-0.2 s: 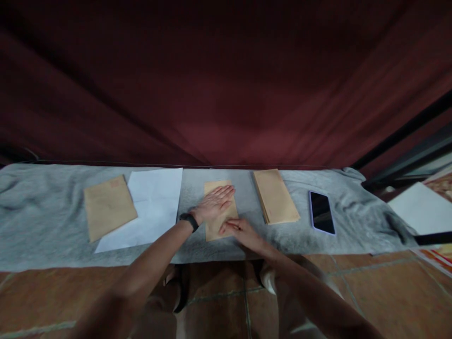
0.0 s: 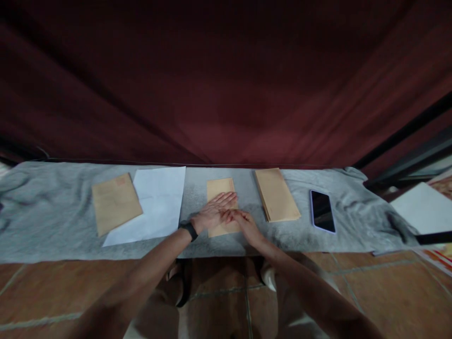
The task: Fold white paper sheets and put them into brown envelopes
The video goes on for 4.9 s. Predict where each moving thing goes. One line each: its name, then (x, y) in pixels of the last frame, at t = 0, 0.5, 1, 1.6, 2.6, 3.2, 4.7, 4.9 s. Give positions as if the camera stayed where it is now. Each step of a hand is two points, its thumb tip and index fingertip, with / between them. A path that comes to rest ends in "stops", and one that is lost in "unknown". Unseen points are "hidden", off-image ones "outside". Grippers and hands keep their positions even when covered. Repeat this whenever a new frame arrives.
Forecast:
brown paper envelope: (222, 205) (222, 205) (221, 206) (222, 207) (222, 207) (222, 205) (216, 197) (218, 198)
left hand: (231, 212)/(238, 200) (237, 244)/(243, 227) (241, 256)/(242, 236) (242, 260)/(242, 232) (242, 262)/(239, 234) (226, 244)/(228, 223) (231, 223)/(234, 232) (234, 230)/(232, 215)
right hand: (233, 209)/(225, 224) (237, 204)/(230, 211) (216, 217)/(210, 212) (216, 193)/(218, 182) (233, 222)/(232, 207) (240, 214)/(236, 209) (227, 216)/(228, 214) (231, 216)/(230, 211)

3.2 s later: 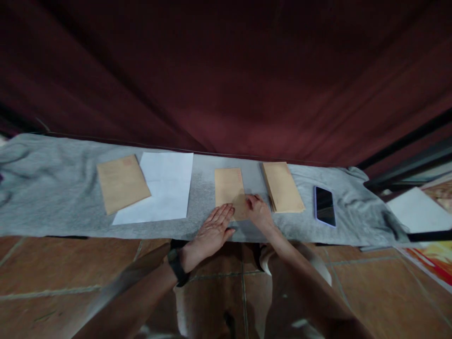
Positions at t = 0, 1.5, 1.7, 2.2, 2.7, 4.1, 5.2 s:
brown paper envelope: (230, 193) (225, 184) stops
left hand: (233, 230)/(235, 210) (240, 210)/(242, 219) (243, 217)/(241, 203) (234, 225)/(234, 205) (227, 224)/(228, 204) (235, 198)/(232, 184) (240, 204)/(234, 188)
right hand: (246, 203)/(242, 198) (235, 203)/(236, 202) (239, 204)/(237, 200) (230, 213)/(227, 200) (228, 227)/(230, 205) (238, 205)/(234, 192) (228, 175)/(230, 167)

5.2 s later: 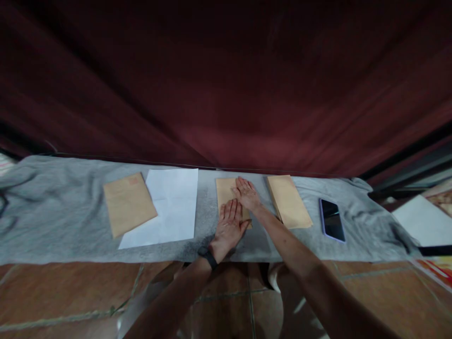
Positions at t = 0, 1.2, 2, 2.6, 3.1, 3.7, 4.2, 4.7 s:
left hand: (248, 221)/(241, 204) (243, 222)/(241, 208) (235, 221)/(236, 207) (231, 222)/(228, 206) (243, 239)/(240, 220) (250, 255)/(237, 226) (249, 256)/(237, 227) (248, 258)/(235, 227)
right hand: (235, 190)/(235, 182) (225, 201)/(219, 198) (243, 221)/(241, 206) (244, 225)/(241, 206) (243, 225)/(238, 210) (250, 223)/(246, 207) (238, 248)/(234, 226) (242, 247)/(239, 225)

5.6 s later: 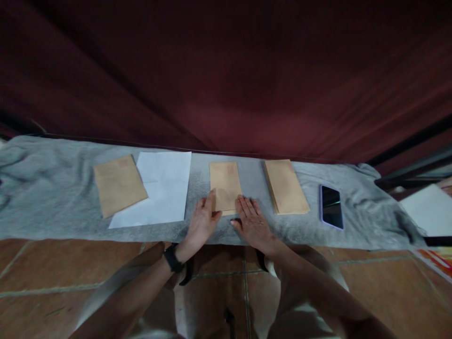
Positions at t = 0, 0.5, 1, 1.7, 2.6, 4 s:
brown paper envelope: (225, 187) (227, 181) (233, 179) (229, 190) stops
left hand: (217, 210)/(213, 191) (226, 199)/(223, 187) (235, 204)/(232, 194) (223, 204)/(224, 192) (247, 231)/(246, 204) (249, 237)/(251, 213)
right hand: (232, 221)/(236, 200) (237, 207)/(237, 192) (241, 196)/(230, 200) (233, 213)/(233, 197) (247, 207)/(239, 196) (226, 173)/(233, 163)

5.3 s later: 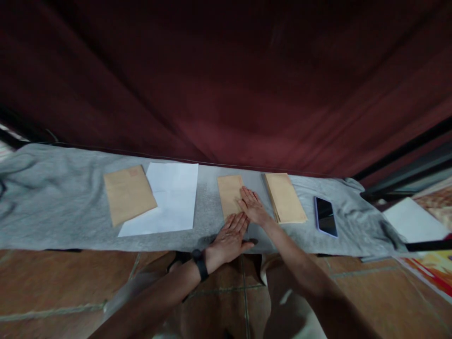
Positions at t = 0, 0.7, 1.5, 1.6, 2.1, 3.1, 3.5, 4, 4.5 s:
left hand: (254, 244)/(250, 220) (239, 224)/(240, 209) (248, 245)/(250, 221) (248, 245)/(250, 222) (243, 242)/(247, 224) (240, 225)/(243, 217) (236, 227)/(244, 218) (240, 221)/(242, 207) (242, 220)/(243, 207)
right hand: (240, 203)/(239, 192) (247, 220)/(245, 205) (253, 220)/(247, 204) (254, 220)/(247, 204) (256, 218)/(249, 205) (247, 218)/(248, 218) (243, 219)/(247, 226) (243, 222)/(238, 206) (246, 224)/(242, 206)

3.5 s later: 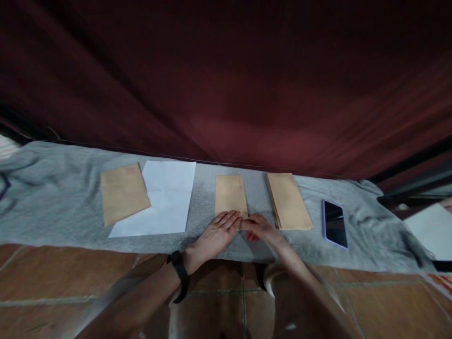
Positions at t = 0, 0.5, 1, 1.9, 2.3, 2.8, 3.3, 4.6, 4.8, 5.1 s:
brown paper envelope: (231, 200) (230, 200) (231, 201) (230, 202) (231, 202) (231, 201) (232, 201) (230, 197) (231, 190) (239, 188)
left hand: (231, 231)/(241, 221) (237, 225)/(239, 209) (238, 224)/(241, 209) (237, 205)/(241, 193) (241, 190)/(242, 179) (240, 201)/(238, 189) (236, 224)/(235, 208) (247, 229)/(249, 219) (238, 217)/(242, 213) (223, 207)/(216, 206)
right hand: (240, 222)/(244, 230) (240, 226)/(235, 208) (243, 228)/(241, 207) (246, 229)/(242, 206) (245, 229)/(243, 206) (243, 229)/(242, 206) (247, 229)/(242, 206) (250, 205)/(245, 205) (255, 202)/(248, 203) (252, 202)/(249, 204)

